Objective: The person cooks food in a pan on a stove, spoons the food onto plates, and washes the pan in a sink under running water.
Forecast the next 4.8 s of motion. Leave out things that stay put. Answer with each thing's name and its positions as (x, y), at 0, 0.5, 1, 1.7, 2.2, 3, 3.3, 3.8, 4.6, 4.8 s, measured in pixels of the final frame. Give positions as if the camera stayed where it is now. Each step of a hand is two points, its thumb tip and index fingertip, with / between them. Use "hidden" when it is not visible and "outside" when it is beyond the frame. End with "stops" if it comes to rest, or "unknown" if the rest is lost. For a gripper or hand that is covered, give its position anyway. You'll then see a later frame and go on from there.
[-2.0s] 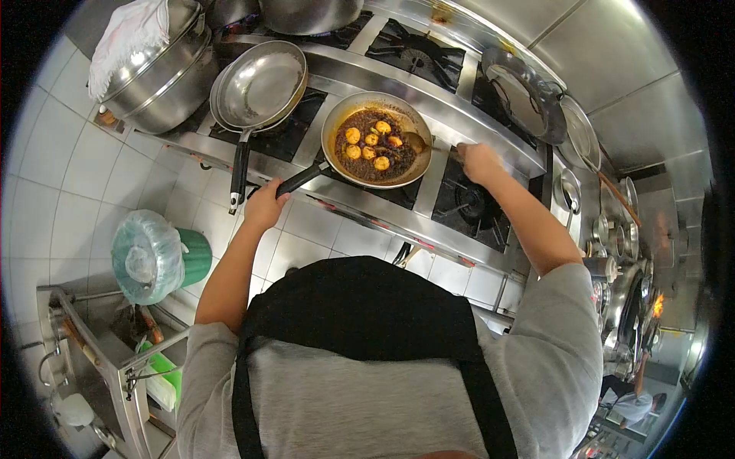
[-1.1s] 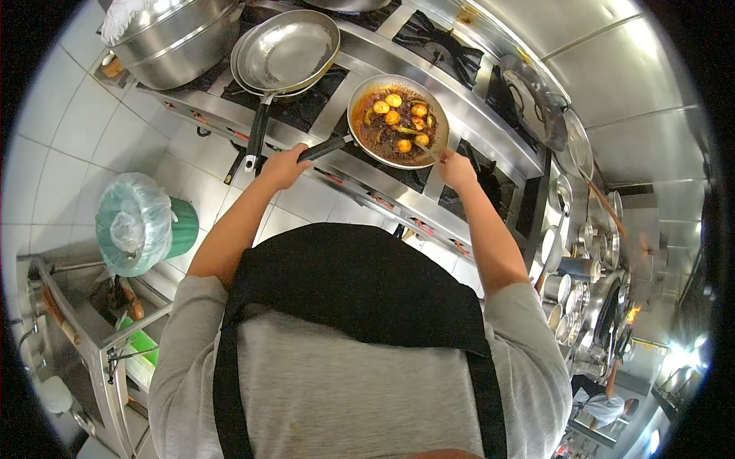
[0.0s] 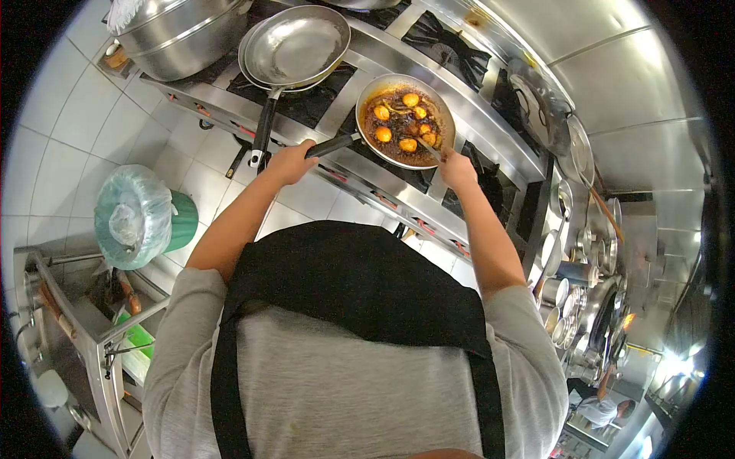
long metal cooking spoon: (431, 149) (429, 160) (460, 122) (437, 161) (426, 159) (431, 167) (427, 151) (438, 134) (439, 146) (446, 149)
left hand: (315, 162)/(312, 148) (316, 161)/(312, 147) (314, 159)/(310, 142) (306, 161)/(305, 146) (306, 162)/(304, 148) (297, 157)/(302, 151) (299, 162)/(302, 150) (300, 163)/(304, 150) (305, 165)/(300, 150) (306, 167)/(301, 152)
right hand: (441, 164)/(444, 161) (441, 174)/(443, 167) (485, 144)/(485, 139) (443, 172)/(444, 168) (437, 168)/(438, 162) (445, 176)/(449, 173) (438, 166)/(444, 163) (462, 153)/(466, 147) (452, 163)/(448, 156) (468, 169)/(462, 154)

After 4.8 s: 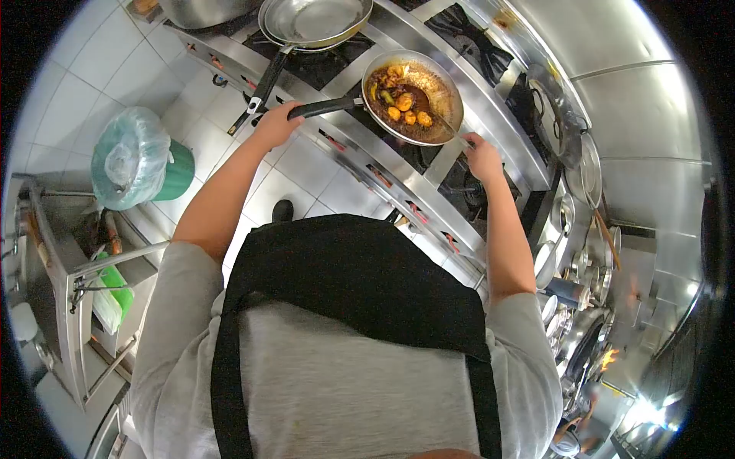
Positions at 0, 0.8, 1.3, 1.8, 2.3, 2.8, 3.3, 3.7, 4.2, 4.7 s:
long metal cooking spoon: (449, 127) (453, 115) (464, 118) (451, 111) (474, 139) (450, 147) (443, 133) (476, 101) (444, 139) (435, 130)
left hand: (301, 119)/(300, 105) (301, 146)/(306, 148) (345, 154)/(342, 159) (284, 159)/(286, 165) (294, 114)/(288, 105) (316, 120)/(323, 102) stops
right hand: (470, 151)/(466, 135) (482, 158)/(481, 145) (485, 167)/(488, 155) (474, 139)/(470, 128) (507, 179)/(505, 166) (467, 178)/(463, 165) (461, 160)/(456, 146) (498, 129)/(491, 116) (459, 149)/(458, 144) (449, 147)/(452, 143)

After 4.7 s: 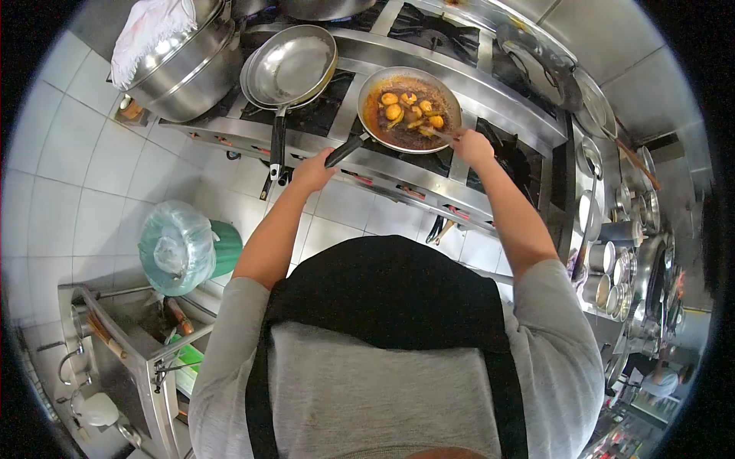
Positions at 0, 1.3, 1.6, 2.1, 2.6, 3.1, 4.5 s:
long metal cooking spoon: (439, 134) (456, 101) (458, 136) (448, 113) (466, 113) (457, 117) (473, 117)
left hand: (336, 170)/(331, 149) (335, 169)/(331, 150) (335, 169)/(331, 150) (334, 170)/(331, 150) (326, 173)/(320, 148) (332, 128)/(328, 119) (196, 365)/(252, 168)
right hand: (456, 145)/(458, 139) (485, 117)/(482, 109) (481, 146)/(481, 138) (481, 126)/(481, 119) (498, 158)/(496, 144) (493, 164)/(486, 136) (503, 158)/(494, 138)

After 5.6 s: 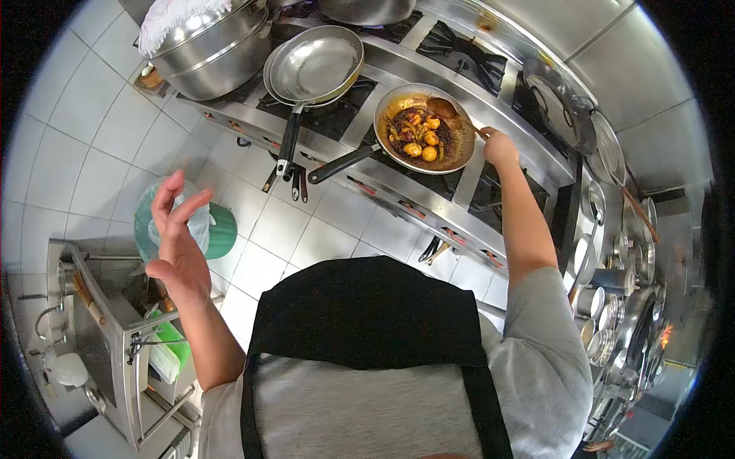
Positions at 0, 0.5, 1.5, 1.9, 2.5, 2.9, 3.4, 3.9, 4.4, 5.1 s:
long metal cooking spoon: (465, 123) (477, 141) (463, 155) (444, 164) (472, 162) (472, 166) (466, 130) (468, 169) (476, 114) (475, 154)
left hand: (146, 275)/(202, 193) (147, 271)/(209, 192) (143, 258)/(201, 186) (140, 249)/(202, 183) (138, 254)/(193, 195) (140, 246)/(193, 190) (147, 240)/(201, 187) (150, 249)/(199, 193) (155, 245)/(205, 191) (305, 112)/(337, 118)
right hand: (488, 143)/(481, 132) (524, 163)/(517, 153) (492, 187)/(490, 175) (472, 196)/(467, 185) (492, 173)/(491, 166) (491, 183)/(490, 176) (493, 153)/(487, 143) (493, 181)/(490, 176) (511, 141)/(507, 128) (501, 187)/(499, 175)

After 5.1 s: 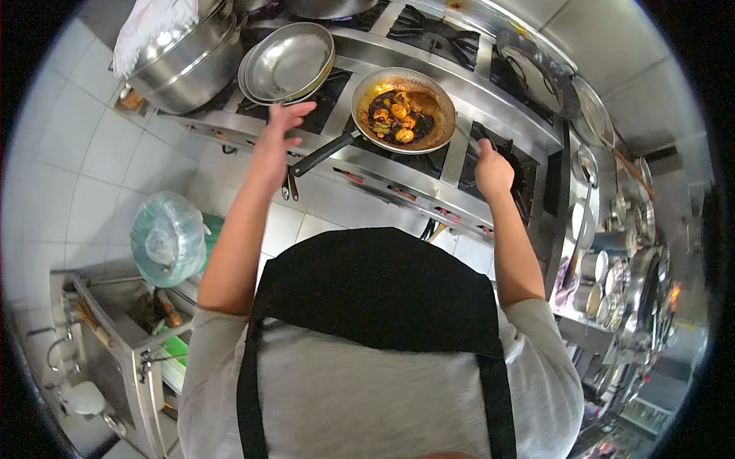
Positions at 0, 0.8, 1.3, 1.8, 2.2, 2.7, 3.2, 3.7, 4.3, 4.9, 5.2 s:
long metal cooking spoon: (455, 127) (459, 139) (476, 133) (465, 125) (433, 152) (458, 108) (433, 104) (450, 153) (433, 141) (447, 155) (447, 155)
left hand: (275, 105)/(309, 107) (362, 43)/(404, 68) outside/(450, 256) (112, 315)/(171, 152) (122, 299)/(183, 155) (137, 293)/(179, 174) (133, 302)/(171, 191) (132, 272)/(188, 175) (205, 256)/(227, 237) (302, 328)/(275, 318) (328, 351)/(304, 348)
right hand: (485, 157)/(482, 146) (483, 189)/(479, 180) (495, 182)/(496, 172) (488, 175)/(490, 161) (469, 182)/(465, 170) (484, 131)/(477, 121) (467, 110)/(461, 107) (485, 177)/(480, 167) (458, 177)/(454, 165) (392, 245)/(382, 230) (364, 264)/(361, 257)

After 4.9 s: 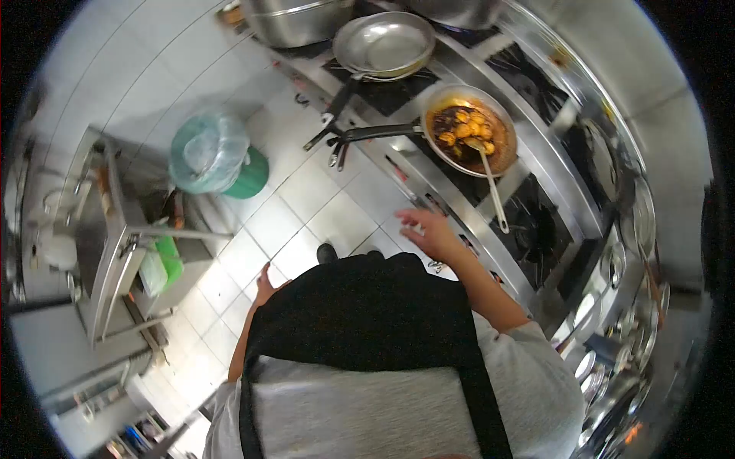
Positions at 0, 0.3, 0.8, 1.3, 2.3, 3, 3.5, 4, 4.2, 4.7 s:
left hand: (287, 281)/(267, 260) (298, 313)/(278, 301) (240, 346)/(230, 347) (198, 360)/(200, 370) (133, 421)/(135, 422) (161, 448)/(165, 449) outside outside outside outside
right hand: (403, 236)/(401, 219) (371, 249)/(371, 243) (246, 253)/(252, 249) (158, 307)/(155, 300) (113, 367)/(117, 366) (139, 418)/(139, 414) (149, 431)/(148, 428) outside outside outside

